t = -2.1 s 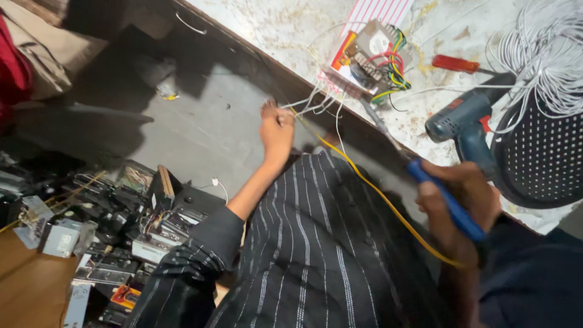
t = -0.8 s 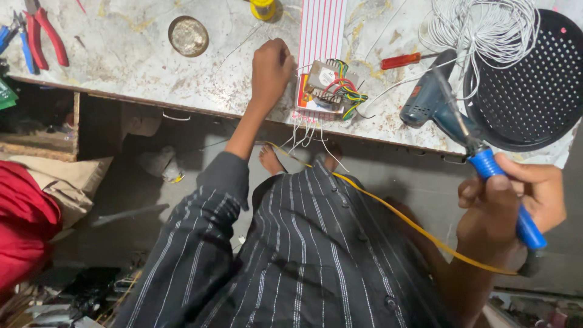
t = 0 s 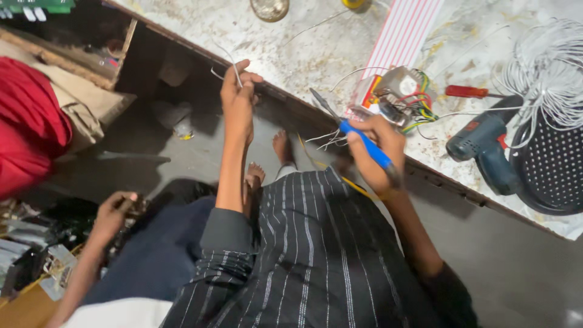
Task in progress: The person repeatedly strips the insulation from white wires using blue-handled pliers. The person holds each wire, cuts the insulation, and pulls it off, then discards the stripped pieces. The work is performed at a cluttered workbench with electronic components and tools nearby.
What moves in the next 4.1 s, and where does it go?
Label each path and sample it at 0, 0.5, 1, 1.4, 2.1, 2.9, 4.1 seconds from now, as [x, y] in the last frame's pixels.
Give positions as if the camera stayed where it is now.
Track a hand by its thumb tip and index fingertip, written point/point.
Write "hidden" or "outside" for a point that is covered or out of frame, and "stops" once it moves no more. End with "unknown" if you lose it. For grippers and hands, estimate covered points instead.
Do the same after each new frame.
blue-handled soldering iron: [355, 135] [336, 116] [343, 124] [394, 174] [406, 177] [400, 165] [386, 152]
short white wire piece: [237, 73] [255, 85] [268, 93] [297, 95] [315, 111] [314, 117] [325, 115]
left hand: [248, 82]/[250, 62] [257, 88]/[266, 83] [266, 87]/[279, 90] [299, 92]/[301, 92] [320, 110]/[320, 110] [322, 111]/[321, 112] [326, 111]/[320, 117]
right hand: [351, 133]/[353, 129] [333, 113]/[336, 110] [339, 121]/[341, 118] [393, 175]/[396, 167] [409, 179]/[411, 170] [403, 168]/[406, 162] [385, 153]/[389, 148]

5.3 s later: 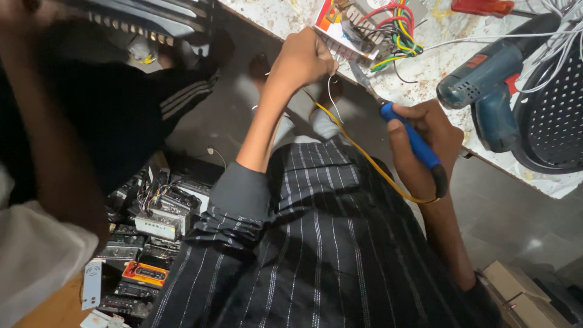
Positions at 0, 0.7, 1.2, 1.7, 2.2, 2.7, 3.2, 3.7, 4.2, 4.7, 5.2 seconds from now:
blue-handled soldering iron: [397, 119] [396, 116] [391, 113] [391, 110] [393, 115] [397, 118] [401, 127] [407, 128] [408, 128] [409, 125] [417, 124]
short white wire piece: [335, 64] [336, 63] [338, 64] [338, 62] [337, 62] [339, 63] [319, 72] [272, 119] [275, 103] [311, 68] [280, 107]
left hand: [334, 66]/[319, 65] [333, 65]/[329, 65] [331, 66]/[329, 66] [334, 65]/[327, 64] [333, 63]/[325, 66] [333, 64]/[321, 69] [334, 66]/[324, 68] [323, 59]/[318, 58] [316, 50]/[309, 53] [319, 48]/[312, 54] [311, 41]/[305, 46]
right hand: [395, 120]/[400, 113] [393, 117]/[399, 110] [389, 112]/[394, 107] [389, 110]/[394, 101] [391, 116]/[397, 109] [396, 118]/[402, 111] [399, 127]/[406, 118] [405, 129]/[412, 122] [406, 128]/[413, 126] [410, 126]/[416, 123] [416, 122]/[424, 121]

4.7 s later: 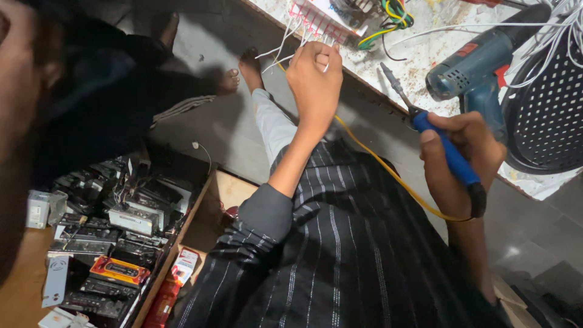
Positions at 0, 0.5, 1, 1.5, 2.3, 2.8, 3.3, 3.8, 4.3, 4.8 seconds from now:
blue-handled soldering iron: [428, 128] [436, 128] [439, 125] [454, 154] [272, 32] [273, 20] [272, 17] [279, 20] [453, 152] [402, 109]
short white wire piece: [325, 67] [291, 105] [287, 97] [290, 98] [300, 106] [301, 111] [303, 109] [303, 108] [295, 106] [296, 106]
left hand: [335, 48]/[328, 54] [328, 41]/[322, 45] [328, 41]/[320, 45] [328, 38]/[319, 43] [340, 59]/[335, 55] [333, 62]/[326, 50] [343, 68]/[329, 56] [340, 66]/[332, 51] [332, 50]/[329, 52] [333, 50]/[330, 54]
right hand: [429, 130]/[435, 128] [436, 126]/[442, 126] [439, 124]/[445, 125] [459, 156]/[469, 149] [259, 27]/[266, 14] [262, 21]/[269, 9] [262, 16]/[269, 7] [268, 19]/[275, 7] [450, 155]/[460, 144] [399, 107]/[403, 104]

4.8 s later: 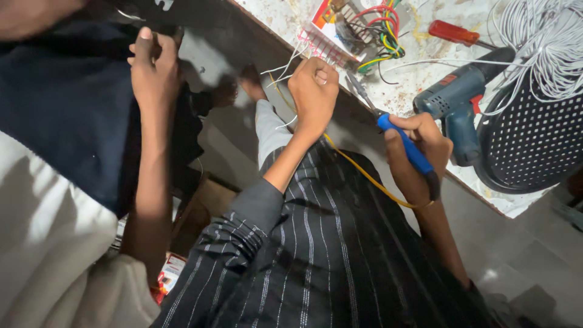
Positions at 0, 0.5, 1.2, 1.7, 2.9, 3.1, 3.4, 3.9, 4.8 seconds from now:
blue-handled soldering iron: [393, 129] [379, 113] [378, 113] [378, 114] [390, 133] [396, 140] [405, 149] [423, 150] [428, 145]
short white wire piece: [294, 119] [294, 118] [295, 118] [295, 119] [294, 120] [293, 119] [315, 86] [303, 77] [303, 77]
left hand: [331, 69]/[328, 73] [333, 68]/[328, 72] [333, 70]/[328, 74] [333, 70]/[328, 74] [333, 73]/[328, 76] [333, 74]/[328, 77] [329, 76]/[323, 77] outside outside
right hand: [390, 127]/[394, 124] [375, 110]/[381, 107] [375, 108]/[380, 107] [374, 111]/[381, 108] [389, 131]/[393, 125] [394, 138]/[398, 132] [402, 146]/[407, 141] [423, 150]/[426, 143] [429, 141]/[434, 139]

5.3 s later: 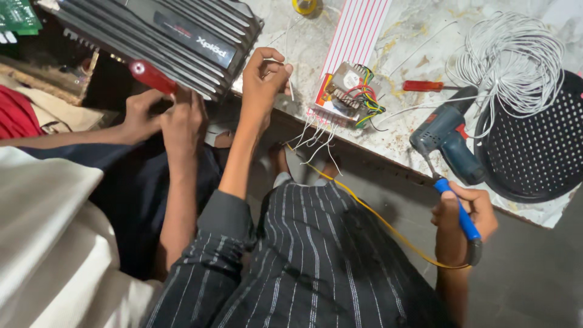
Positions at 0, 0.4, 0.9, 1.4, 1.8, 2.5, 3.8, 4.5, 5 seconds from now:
blue-handled soldering iron: [448, 194] [450, 188] [478, 207] [333, 153] [285, 130] [285, 125] [389, 203] [378, 196] [375, 194]
short white wire piece: [288, 78] [285, 61] [272, 113] [259, 166] [252, 187] [251, 184] [304, 188] stops
left hand: [288, 68]/[284, 63] [287, 95]/[277, 79] [290, 50]/[287, 47] [248, 126]/[250, 127] [236, 149]/[240, 143] [234, 149]/[240, 146] [312, 141]/[310, 143] [308, 140]/[305, 145] [307, 141]/[306, 145]
right hand: [449, 191]/[451, 189] [452, 189]/[454, 185] [484, 209]/[485, 204] [328, 153]/[331, 143] [281, 129]/[284, 124] [282, 124]/[285, 120] [389, 204]/[391, 198] [376, 197]/[380, 191] [373, 195]/[377, 187]

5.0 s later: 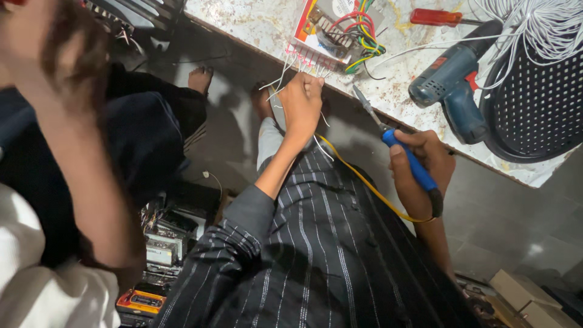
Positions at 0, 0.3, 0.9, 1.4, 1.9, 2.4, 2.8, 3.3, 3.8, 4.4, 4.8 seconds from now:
blue-handled soldering iron: [397, 146] [387, 134] [374, 115] [370, 113] [369, 113] [377, 120] [379, 120] [383, 120] [376, 115] [356, 104] [357, 103]
short white wire piece: [315, 137] [316, 134] [316, 132] [316, 133] [317, 132] [316, 132] [317, 131] [309, 135] [300, 132] [303, 130] [305, 129]
left hand: [319, 78]/[316, 83] [320, 77]/[317, 84] [321, 77]/[317, 85] [321, 77]/[317, 84] [321, 77]/[317, 85] [320, 78]/[316, 86] [320, 78]/[316, 86] [308, 78]/[307, 84] [307, 73]/[305, 79] stops
right hand: [394, 147]/[400, 138] [384, 133]/[388, 129] [372, 112]/[375, 107] [369, 110]/[371, 107] [368, 109]/[371, 106] [375, 118]/[379, 113] [377, 118]/[381, 115] [381, 117]/[384, 115] [376, 114]/[379, 110] [354, 101]/[358, 99] [354, 99]/[358, 98]

